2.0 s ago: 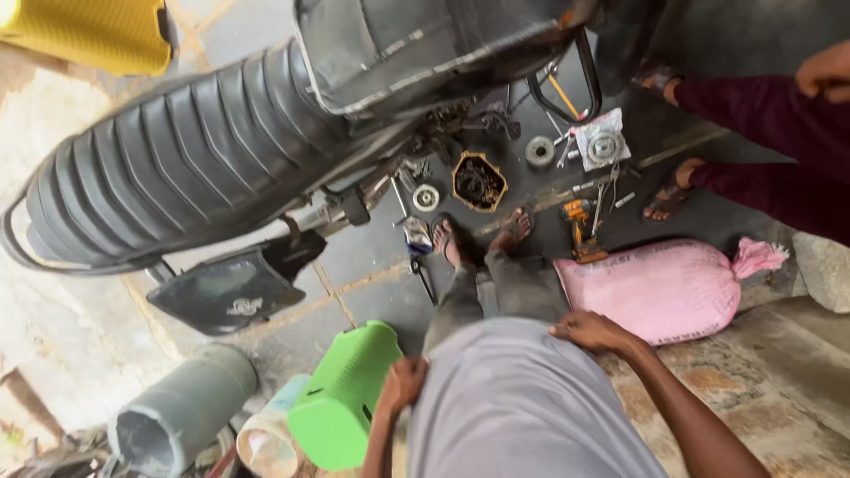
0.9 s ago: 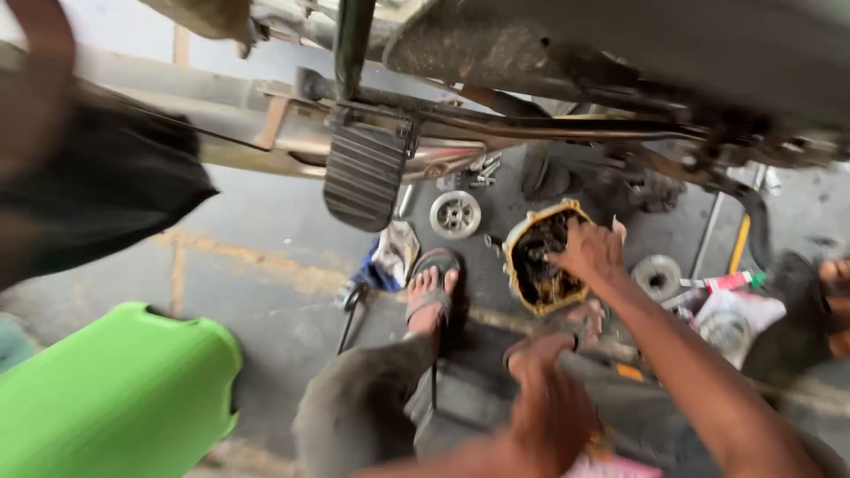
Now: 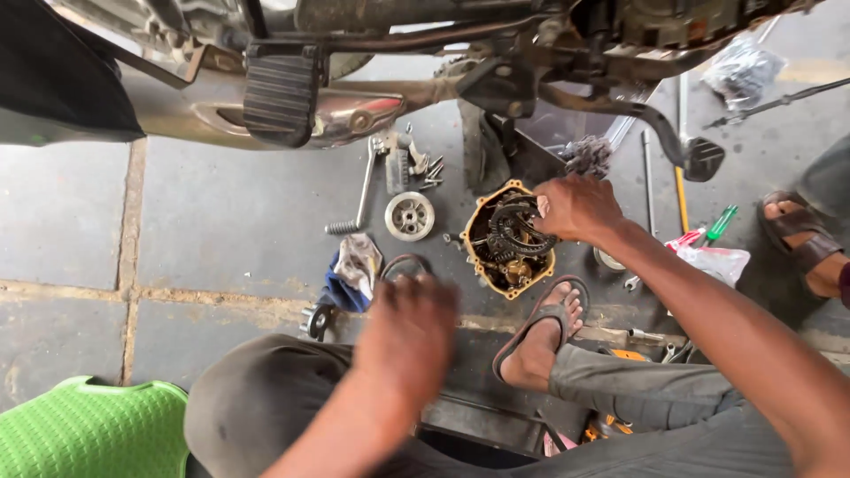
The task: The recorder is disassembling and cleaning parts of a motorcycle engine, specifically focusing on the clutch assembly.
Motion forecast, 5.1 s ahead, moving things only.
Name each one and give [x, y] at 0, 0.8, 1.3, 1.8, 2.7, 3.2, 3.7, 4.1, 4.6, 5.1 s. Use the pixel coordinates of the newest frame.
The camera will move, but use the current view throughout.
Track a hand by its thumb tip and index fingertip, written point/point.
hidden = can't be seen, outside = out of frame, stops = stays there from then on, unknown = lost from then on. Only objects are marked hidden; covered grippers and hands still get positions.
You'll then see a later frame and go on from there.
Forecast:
stack of dark clutch plate rings: [522, 230] [490, 286] [509, 298] [546, 293] [613, 314] [573, 317] [571, 317] [565, 316] [560, 309] [543, 310]
pale pink cloth rag: [542, 207] [491, 244] [487, 311] [485, 350] stops
left hand: [430, 333]/[441, 279] [485, 301]/[458, 211] [439, 272]/[494, 196] [460, 252]/[507, 193] [484, 259]/[536, 247] [497, 266]/[543, 252] [493, 257]/[538, 245] [514, 250]/[544, 255] [515, 251]/[545, 250] [508, 257]/[542, 260]
right hand: [539, 226]/[536, 195] [461, 260]/[493, 259] [520, 266]/[510, 275] [541, 293]/[552, 274] [561, 342]/[554, 308] [539, 351]/[533, 299] [533, 347]/[529, 277] [534, 341]/[525, 288] [532, 336]/[524, 303] [527, 337]/[521, 299]

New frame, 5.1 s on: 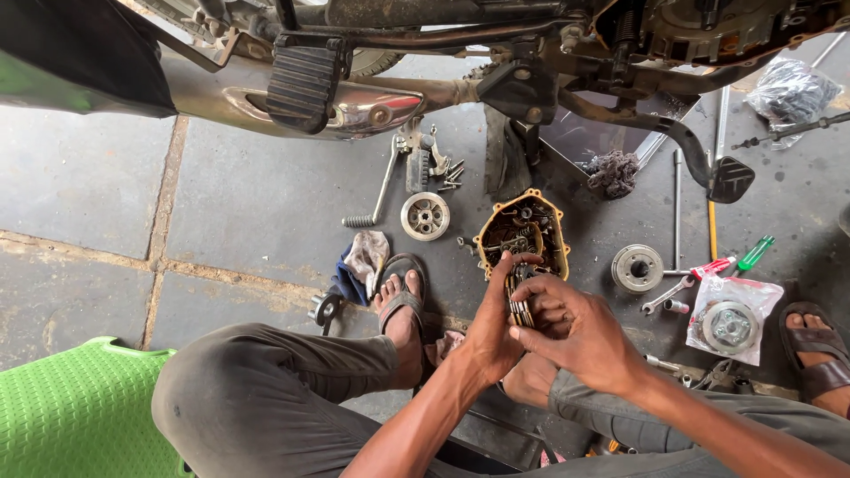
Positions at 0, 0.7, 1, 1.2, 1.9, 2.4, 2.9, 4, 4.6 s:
stack of dark clutch plate rings: [523, 295] [554, 268] [601, 237] [610, 243] [568, 197] [542, 272] [571, 280] [580, 273] [580, 273]
silver toothed clutch hub with four holes: [425, 216] [425, 216] [425, 216] [426, 198] [525, 240] [586, 319] [626, 305] [671, 285] [687, 287]
left hand: [506, 256]/[540, 263] [474, 259]/[454, 251] [444, 238]/[398, 204] [450, 227]/[408, 184] [445, 190]/[510, 171] [480, 244]/[544, 211] [533, 251]/[565, 214] [515, 224]/[581, 205] [520, 226]/[582, 200]
right hand: [518, 336]/[515, 299] [570, 285]/[561, 264] [618, 271]/[610, 246] [633, 264]/[624, 244] [580, 258]/[561, 232] [586, 341]/[535, 320] [555, 356]/[573, 204] [575, 339]/[587, 195] [570, 342]/[591, 197]

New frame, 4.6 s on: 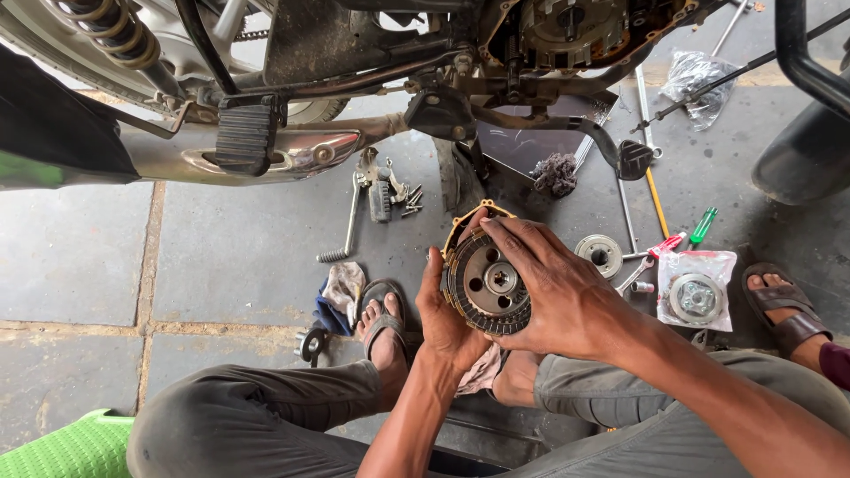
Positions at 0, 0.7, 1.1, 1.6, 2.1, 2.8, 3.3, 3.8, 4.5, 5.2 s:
stack of dark clutch plate rings: [491, 280] [490, 282] [491, 284] [490, 285] [551, 234] [559, 220] [562, 218] [554, 229] [550, 234] [507, 283]
left hand: [432, 247]/[485, 216] [431, 249]/[480, 215] [423, 249]/[482, 214] [430, 250]/[479, 214] [424, 255]/[482, 215] [420, 261]/[475, 212] [451, 304]/[483, 225] [422, 298]/[481, 226] [423, 268]/[478, 215] [423, 262]/[484, 217]
right hand: [497, 344]/[486, 213] [492, 341]/[494, 222] [491, 341]/[492, 223] [492, 345]/[495, 221] [524, 300]/[541, 175] [534, 274]/[561, 167] [545, 272]/[553, 180] [550, 277]/[536, 198] [551, 280]/[527, 208] [514, 345]/[505, 204]

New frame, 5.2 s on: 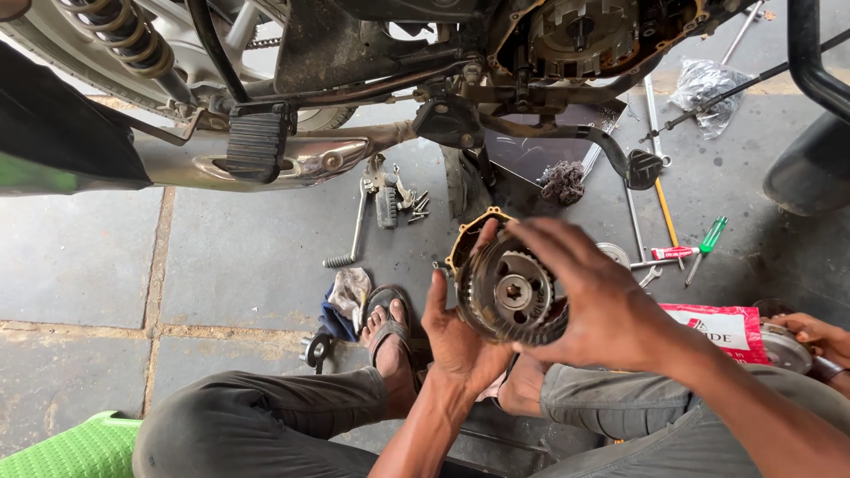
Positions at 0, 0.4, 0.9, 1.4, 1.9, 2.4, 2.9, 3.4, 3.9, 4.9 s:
stack of dark clutch plate rings: [515, 289] [507, 298] [509, 298] [511, 298] [511, 296] [514, 295] [517, 302] [522, 310] [519, 308] [523, 289]
left hand: [431, 267]/[492, 223] [440, 268]/[492, 226] [446, 265]/[492, 225] [443, 266]/[489, 227] [447, 269]/[492, 227] [454, 270]/[489, 226] [460, 272]/[495, 233] [461, 274]/[506, 236] [457, 278]/[497, 238] [439, 262]/[492, 221]
right hand: [521, 352]/[514, 210] [509, 360]/[506, 226] [510, 363]/[506, 226] [527, 373]/[506, 234] [529, 363]/[503, 232] [530, 358]/[509, 234] [531, 365]/[508, 240] [535, 369]/[510, 237] [528, 361]/[511, 237] [543, 354]/[512, 227]

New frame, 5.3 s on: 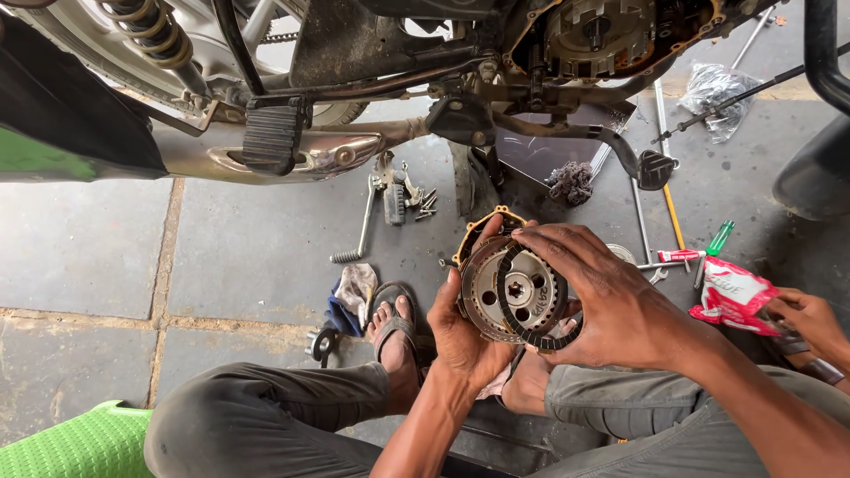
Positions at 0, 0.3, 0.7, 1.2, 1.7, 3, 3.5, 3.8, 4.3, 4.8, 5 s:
stack of dark clutch plate rings: [527, 292] [528, 292] [524, 295] [525, 296] [524, 294] [365, 255] [372, 260] [342, 258] [399, 253] [466, 249] [492, 261]
silver toothed clutch hub with four holes: [514, 289] [517, 290] [516, 291] [514, 292] [512, 291] [364, 255] [370, 260] [336, 258] [397, 252] [467, 247] [494, 260]
grey metal clutch pressure plate: [620, 256] [620, 256] [620, 256] [620, 256] [620, 256] [620, 256] [620, 256] [620, 256] [603, 258] [591, 232] [566, 231]
left hand: [451, 267]/[496, 220] [453, 269]/[496, 220] [454, 271]/[494, 219] [455, 274]/[495, 223] [448, 274]/[492, 223] [314, 263]/[326, 196] [313, 264]/[333, 200] [287, 263]/[314, 209] [350, 250]/[376, 203] [421, 236]/[446, 190] [441, 240]/[479, 204]
right hand: [547, 355]/[518, 229] [548, 357]/[521, 229] [542, 353]/[523, 229] [544, 353]/[525, 234] [530, 363]/[529, 223] [541, 276]/[544, 255] [587, 279]/[579, 263] [669, 230]/[637, 206] [585, 284]/[608, 229] [571, 273]/[588, 200] [555, 306]/[559, 174]

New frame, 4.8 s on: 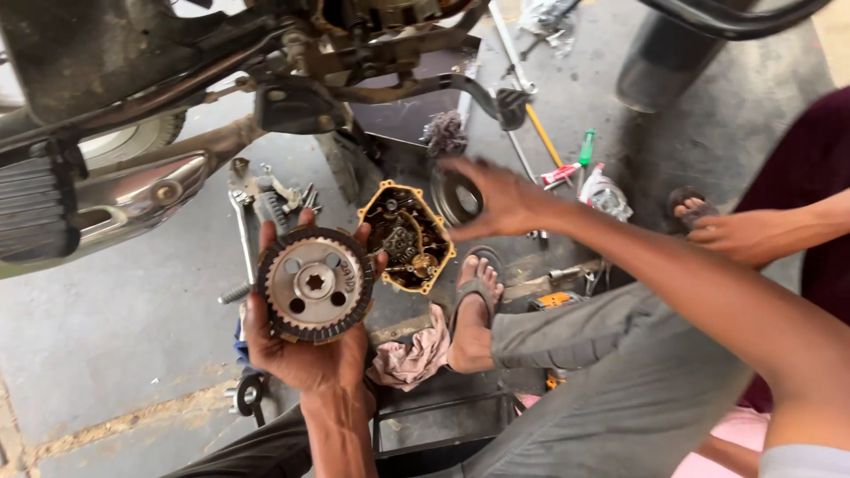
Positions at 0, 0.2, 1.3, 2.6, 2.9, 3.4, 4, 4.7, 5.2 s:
stack of dark clutch plate rings: [316, 284] [353, 283] [372, 299] [376, 301] [371, 303] [363, 310] [372, 300] [262, 310] [196, 354]
silver toothed clutch hub with four holes: [316, 281] [355, 281] [374, 299] [381, 299] [373, 301] [368, 306] [377, 297] [262, 308] [194, 352]
grey metal clutch pressure plate: [458, 194] [412, 235] [350, 329] [353, 326] [339, 332] [331, 341] [345, 325] [244, 316] [185, 352]
left hand: [245, 301]/[267, 224] [278, 290]/[316, 223] [302, 297]/[336, 235] [294, 304]/[342, 234] [301, 317]/[337, 233] [316, 335]/[327, 235] [351, 323]/[352, 251] [254, 302]/[246, 309] [179, 356]/[173, 375]
right hand: [453, 243]/[444, 162] [435, 304]/[375, 168] [417, 353]/[357, 248] [416, 364]/[363, 233] [418, 354]/[373, 235] [412, 346]/[370, 260] [413, 277]/[401, 268] [417, 334]/[396, 311] [428, 356]/[403, 355]

